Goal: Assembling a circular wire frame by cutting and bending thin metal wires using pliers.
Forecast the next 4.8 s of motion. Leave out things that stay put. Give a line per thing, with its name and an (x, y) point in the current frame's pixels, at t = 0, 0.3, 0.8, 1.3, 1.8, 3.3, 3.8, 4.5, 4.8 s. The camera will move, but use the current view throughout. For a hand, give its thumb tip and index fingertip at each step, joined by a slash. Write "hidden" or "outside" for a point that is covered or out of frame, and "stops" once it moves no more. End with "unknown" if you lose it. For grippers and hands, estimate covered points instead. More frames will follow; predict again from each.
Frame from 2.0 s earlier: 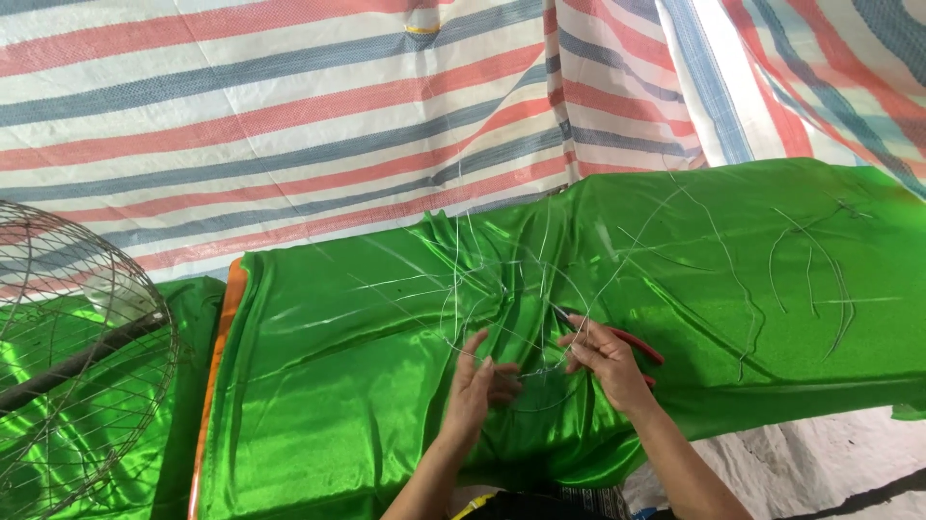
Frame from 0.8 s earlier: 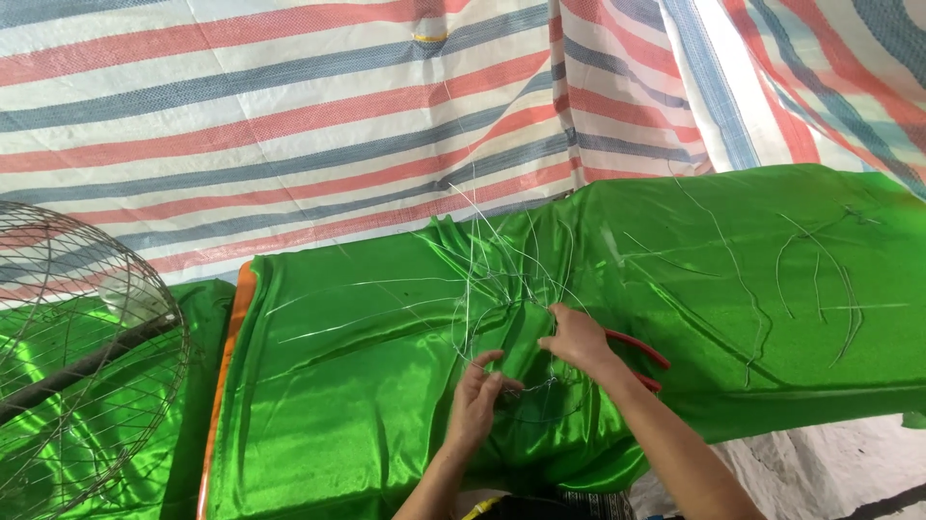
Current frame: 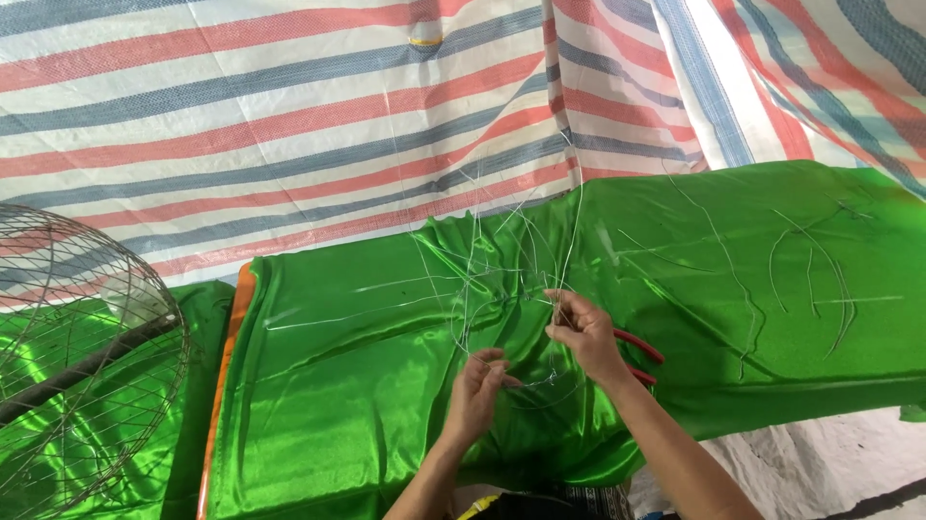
circular wire frame: (518, 325) (516, 323) (514, 320) (511, 308) (475, 312) (470, 324) stops
left hand: (498, 367)/(503, 355) (482, 384)/(488, 355) (467, 366)/(444, 340) (455, 343)/(451, 334) (434, 366)/(432, 353) (467, 383)/(455, 362) (462, 370)/(455, 363) (468, 377)/(463, 359) (456, 358)/(477, 366)
right hand: (550, 326)/(543, 298) (557, 316)/(553, 289) (558, 314)/(563, 282) (566, 295)/(572, 259) (527, 288)/(529, 257) (454, 350)/(455, 348) (465, 329)/(460, 330) stops

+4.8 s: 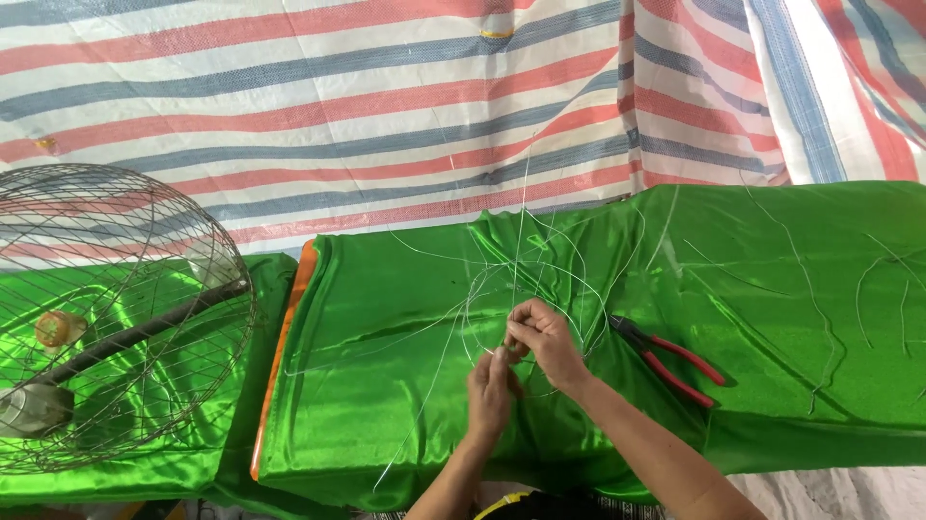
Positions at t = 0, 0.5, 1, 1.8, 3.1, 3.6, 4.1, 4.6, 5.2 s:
circular wire frame: (524, 318) (525, 317) (531, 316) (549, 312) (535, 319) (530, 320) (534, 319) (540, 320) (547, 319)
red-handled pliers: (660, 355) (660, 355) (660, 355) (657, 348) (595, 388) (564, 379) (565, 381) (571, 388) (588, 398)
left hand: (500, 353)/(520, 363) (507, 355)/(514, 382) (511, 353)/(513, 386) (519, 358)/(527, 379) (528, 366)/(531, 371) (527, 368)/(537, 367) (517, 361)/(534, 378) (516, 365)/(528, 386) (515, 357)/(535, 364)
right hand: (508, 326)/(510, 329) (504, 316)/(496, 314) (512, 314)/(506, 324) (652, 376)/(669, 353) (610, 420)/(613, 409) (594, 413)/(598, 395) (582, 407)/(595, 394) (580, 410)/(583, 406) (602, 426)/(606, 420)

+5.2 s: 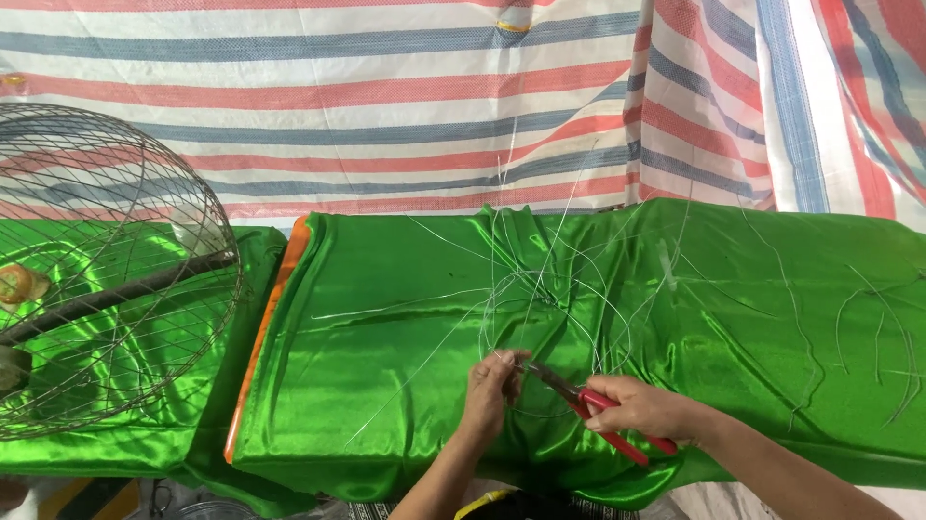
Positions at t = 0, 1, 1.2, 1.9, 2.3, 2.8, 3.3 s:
red-handled pliers: (590, 403) (563, 443) (557, 441) stops
left hand: (508, 357)/(527, 365) (514, 357)/(536, 352) (512, 358)/(537, 347) (518, 354)/(535, 350) (527, 357)/(535, 350) (526, 357)/(540, 354) (533, 359)/(539, 357)
right hand: (591, 430)/(595, 425) (564, 457)/(548, 435) (561, 456)/(554, 439) (548, 451)/(552, 445) (555, 450)/(546, 435) (565, 444)/(545, 424) (559, 444)/(542, 428)

